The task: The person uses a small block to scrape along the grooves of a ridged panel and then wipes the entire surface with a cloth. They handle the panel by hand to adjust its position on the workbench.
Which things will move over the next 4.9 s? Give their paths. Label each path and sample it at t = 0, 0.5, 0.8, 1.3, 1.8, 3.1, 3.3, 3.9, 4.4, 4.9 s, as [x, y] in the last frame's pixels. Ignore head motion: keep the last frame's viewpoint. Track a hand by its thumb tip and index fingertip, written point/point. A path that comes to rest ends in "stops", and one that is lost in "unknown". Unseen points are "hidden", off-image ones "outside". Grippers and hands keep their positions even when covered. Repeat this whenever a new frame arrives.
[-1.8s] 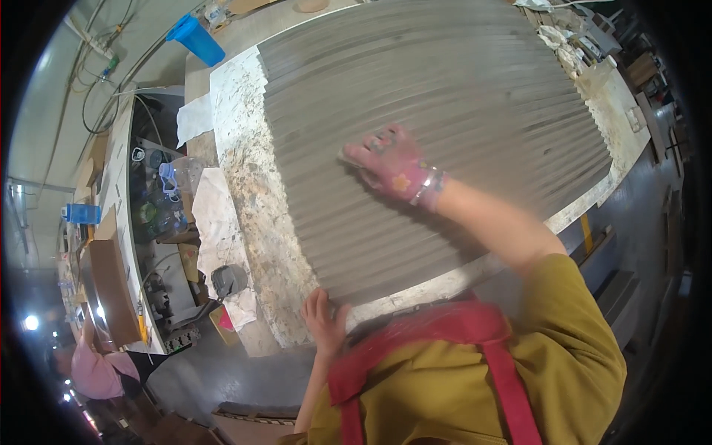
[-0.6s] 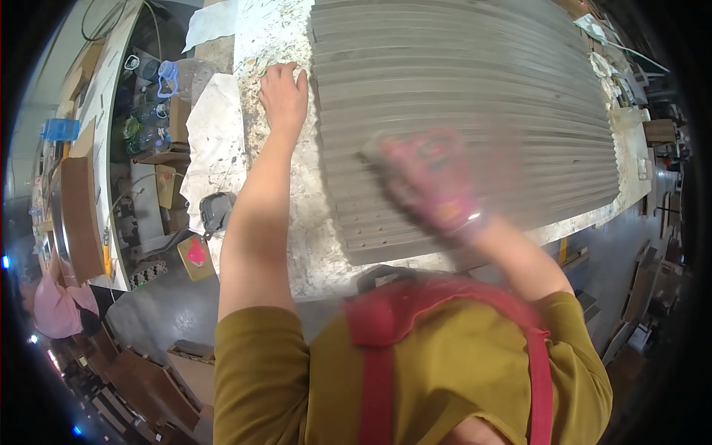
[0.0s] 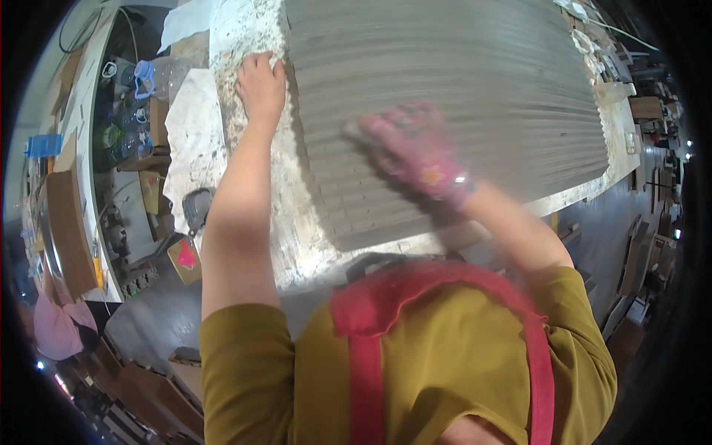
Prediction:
small gray sanding block: [356, 131] [324, 54] [305, 38] [383, 36] [304, 21] [362, 7] [371, 5] outside outside outside
left hand: [279, 62]/[269, 53] [272, 70]/[270, 58] [275, 69]/[274, 57] [266, 72]/[266, 60] [267, 77]/[265, 61] [265, 75]/[265, 62] [260, 78]/[261, 64] [263, 83]/[263, 68] [268, 83]/[265, 69] [269, 79]/[268, 65]
right hand: [390, 144]/[377, 115] [351, 65]/[338, 50] [328, 49]/[321, 30] [398, 51]/[396, 31] [317, 26]/[316, 15] [439, 7]/outside [387, 12]/[386, 7] outside outside outside

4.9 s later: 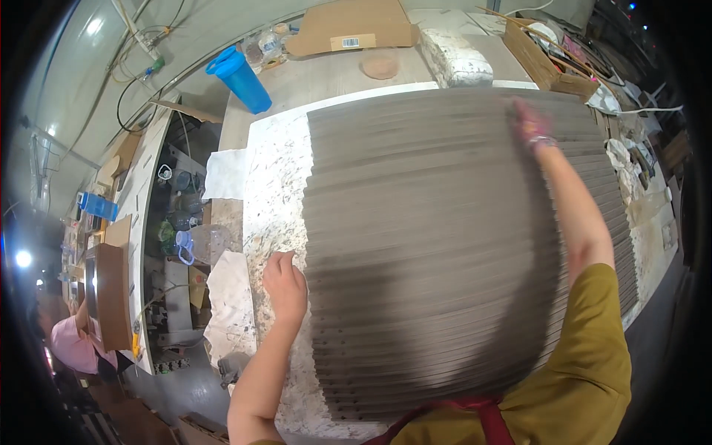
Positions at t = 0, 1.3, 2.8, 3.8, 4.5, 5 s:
small gray sanding block: [513, 106] [426, 90] [547, 93] [476, 107] [383, 128] [327, 195]
left hand: [292, 270]/[290, 256] [283, 272]/[285, 257] [266, 274]/[267, 259] [278, 271]/[276, 255] [281, 272]/[277, 257] [285, 270]/[279, 254]
right hand: [497, 115]/[494, 98] [428, 103]/[423, 97] [538, 96]/[538, 93] [468, 123]/[463, 116] [406, 132]/[403, 116] [362, 195]/[355, 169]

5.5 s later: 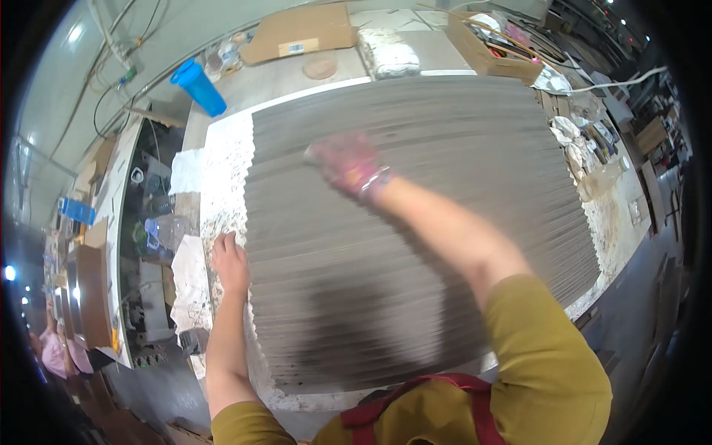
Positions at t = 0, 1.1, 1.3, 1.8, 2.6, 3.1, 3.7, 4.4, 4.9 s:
small gray sanding block: [313, 155] [375, 82] [399, 80] [377, 82] [488, 74] [405, 79] [529, 90] [475, 116] [577, 242]
left hand: [235, 249]/[232, 235] [223, 257]/[219, 242] [225, 256]/[220, 241] [221, 256]/[216, 244] [221, 257]/[210, 243] [218, 260]/[214, 244] [220, 258]/[208, 241] [209, 259]/[203, 244] [214, 248]/[208, 232]
right hand: [334, 166]/[330, 153] [404, 89]/[399, 79] [408, 89]/[407, 82] [390, 89]/[384, 85] [487, 80]/[489, 71] [417, 82]/[413, 80] [518, 91]/[520, 90] [489, 135]/[484, 113] [580, 256]/[581, 240]

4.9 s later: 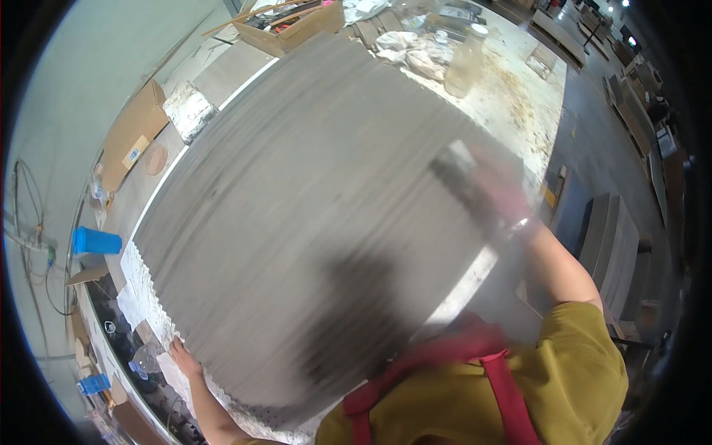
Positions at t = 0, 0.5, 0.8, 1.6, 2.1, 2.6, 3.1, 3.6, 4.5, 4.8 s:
small gray sanding block: [462, 159] [527, 151] [508, 107] [425, 209] [302, 299] [268, 265] [256, 273] [197, 329] [168, 225] [157, 250]
left hand: [186, 346]/[174, 337] [211, 423]/[213, 419] [310, 416]/[312, 411] [364, 368]/[364, 364] [316, 419]/[314, 416] [285, 430]/[284, 427] [267, 428]/[265, 425] [279, 423]/[269, 419] [285, 422]/[278, 419] [286, 423]/[279, 419]
right hand: [472, 173]/[468, 152] [538, 158]/[527, 146] [519, 114]/[508, 102] [441, 224]/[430, 196] [311, 310]/[294, 288] [276, 277]/[257, 265] [270, 278]/[256, 264] [208, 329]/[193, 312] [175, 226]/[165, 221] [169, 246]/[161, 240]

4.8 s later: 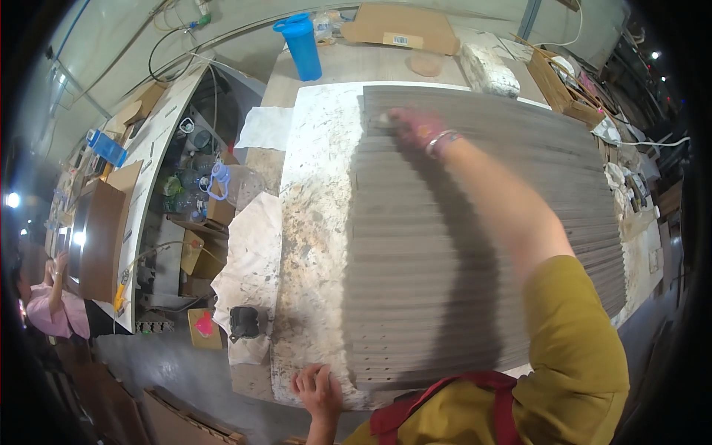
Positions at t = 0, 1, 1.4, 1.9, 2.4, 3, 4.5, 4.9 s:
small gray sanding block: [386, 119] [268, 254] [268, 254] [268, 254] [268, 254] [268, 254] [268, 254] [292, 227]
left hand: [329, 378]/[328, 370] [327, 372]/[325, 365] [358, 361]/[360, 355] [620, 351]/[605, 354] [611, 372]/[599, 365] [600, 376]/[585, 371] [514, 329]/[505, 323] [266, 227]/[256, 236]
right hand: [402, 130]/[396, 117] [335, 255]/[325, 237] [550, 262]/[549, 246] [454, 436]/[440, 430] [438, 435]/[426, 429] [415, 433]/[405, 428] [385, 412]/[376, 407] [390, 414]/[375, 412]

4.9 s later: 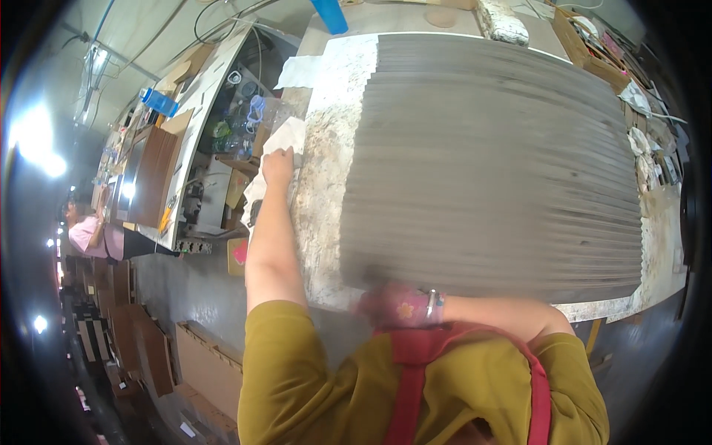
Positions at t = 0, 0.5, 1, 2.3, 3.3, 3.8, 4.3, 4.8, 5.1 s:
small gray sanding block: [306, 140] [334, 107] [361, 108] hidden hidden hidden hidden hidden hidden
crumpled white cloth: [643, 158] [643, 158] [643, 158] [643, 158] [643, 158] [627, 138] [630, 146] [593, 175] [582, 174]
clear bottle with white cap: [662, 198] [662, 198] [662, 198] [662, 198] [673, 226] stops
left hand: [291, 148]/[284, 157] [334, 118]/[324, 100] [356, 115]/[357, 102] [459, 278]/[464, 272] [459, 309]/[457, 307] [489, 308]/[483, 306] [490, 313]/[486, 312] [491, 313]/[490, 312] [498, 314]/[497, 312]
right hand: [369, 322]/[355, 315] [371, 321]/[358, 313] [373, 320]/[355, 311] [672, 244]/[675, 237] unknown

